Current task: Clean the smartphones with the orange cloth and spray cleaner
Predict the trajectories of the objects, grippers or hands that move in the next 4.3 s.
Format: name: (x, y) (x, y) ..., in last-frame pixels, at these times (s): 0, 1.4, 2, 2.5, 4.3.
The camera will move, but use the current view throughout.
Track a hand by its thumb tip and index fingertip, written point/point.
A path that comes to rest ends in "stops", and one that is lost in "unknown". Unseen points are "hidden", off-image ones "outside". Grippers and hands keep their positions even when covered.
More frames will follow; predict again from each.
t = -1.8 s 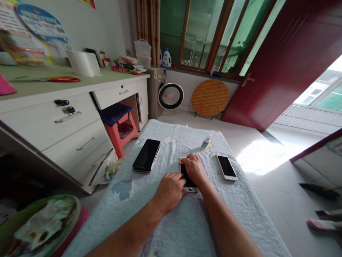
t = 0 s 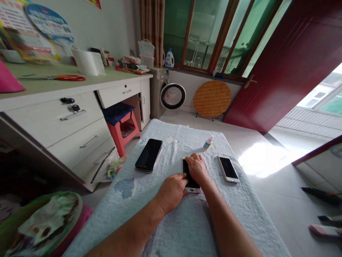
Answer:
small orange cloth: (185, 159) (185, 159) (188, 159) (193, 161) hidden
right hand: (188, 161)/(185, 161) (187, 164)/(185, 161) (189, 159)/(188, 161) (195, 161)/(193, 164) (185, 161)/(182, 163)

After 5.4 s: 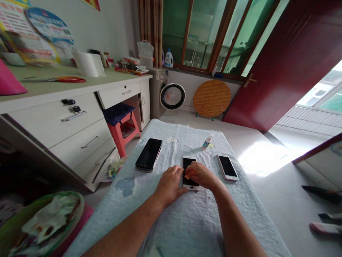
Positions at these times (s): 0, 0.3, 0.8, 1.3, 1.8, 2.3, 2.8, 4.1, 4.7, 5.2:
small orange cloth: (186, 176) (191, 161) (184, 179) (196, 189) (183, 183) (189, 187) (191, 189) (197, 187) (195, 168) (197, 170)
right hand: (190, 176)/(186, 177) (193, 162)/(189, 163) (186, 177)/(184, 179) (196, 185)/(192, 186) (185, 183)/(183, 186) (190, 188)/(185, 191) (195, 187)/(189, 190) (198, 187)/(194, 189) (199, 170)/(195, 169) (198, 170)/(196, 172)

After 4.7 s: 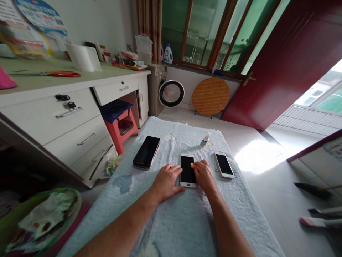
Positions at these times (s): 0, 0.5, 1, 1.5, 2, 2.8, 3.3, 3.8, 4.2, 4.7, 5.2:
small orange cloth: (192, 166) (194, 168) (194, 169) (193, 178) (197, 163) (196, 182) (196, 181) (195, 164) (194, 158) (192, 153) (190, 153)
right hand: (196, 168)/(192, 167) (195, 168)/(193, 170) (195, 168)/(194, 171) (193, 176)/(194, 181) (198, 162)/(195, 162) (196, 179)/(194, 182) (197, 178)/(194, 184) (195, 162)/(193, 166) (194, 156)/(193, 159) (193, 153)/(192, 154) (192, 155)/(188, 156)

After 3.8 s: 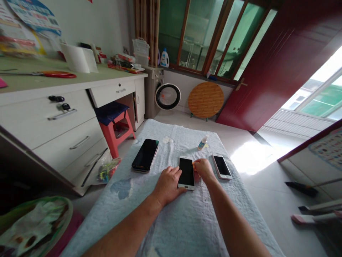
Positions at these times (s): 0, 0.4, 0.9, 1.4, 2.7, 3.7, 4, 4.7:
small orange cloth: (194, 166) (193, 160) (191, 156) (188, 155) hidden hidden hidden (185, 195)
left hand: (188, 191)/(183, 175) (187, 191)/(183, 174) (186, 191)/(184, 174) (186, 190)/(184, 174) (186, 191)/(183, 175) (185, 188)/(180, 158) (182, 188)/(182, 163) (180, 178)/(186, 174)
right hand: (194, 164)/(192, 168) (192, 158)/(191, 161) (192, 155)/(190, 156) (190, 157)/(187, 159) (180, 168)/(178, 167) (181, 182)/(179, 183) (180, 186)/(179, 187) (188, 193)/(184, 196)

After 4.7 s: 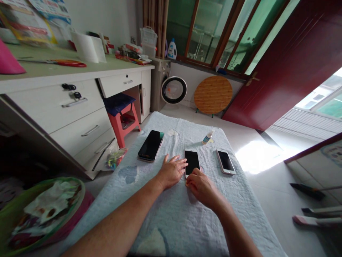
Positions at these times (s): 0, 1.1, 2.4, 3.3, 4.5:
small orange cloth: (188, 185) (202, 182) (200, 180) (202, 173) (191, 178)
left hand: (184, 170)/(189, 166) (180, 169)/(189, 166) (194, 173)/(188, 166) (182, 172)/(181, 156) (180, 170)/(177, 171)
right hand: (191, 184)/(187, 186) (202, 182)/(201, 183) (194, 172)/(197, 176) (198, 171)/(198, 171) (192, 178)/(186, 179)

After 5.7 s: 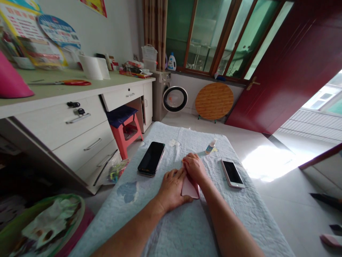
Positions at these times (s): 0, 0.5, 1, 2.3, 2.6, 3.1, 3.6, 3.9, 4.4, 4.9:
small orange cloth: (185, 165) (193, 164) (185, 163) (192, 163) (195, 165) (198, 168) (200, 184) (201, 193) (195, 192) (190, 167)
right hand: (185, 161)/(183, 165) (194, 161)/(192, 164) (185, 160)/(183, 162) (193, 160)/(192, 162) (196, 161)/(195, 164) (199, 167)/(198, 169) (200, 183)/(198, 186) (201, 193)/(199, 197) (196, 190)/(195, 194) (192, 165)/(189, 167)

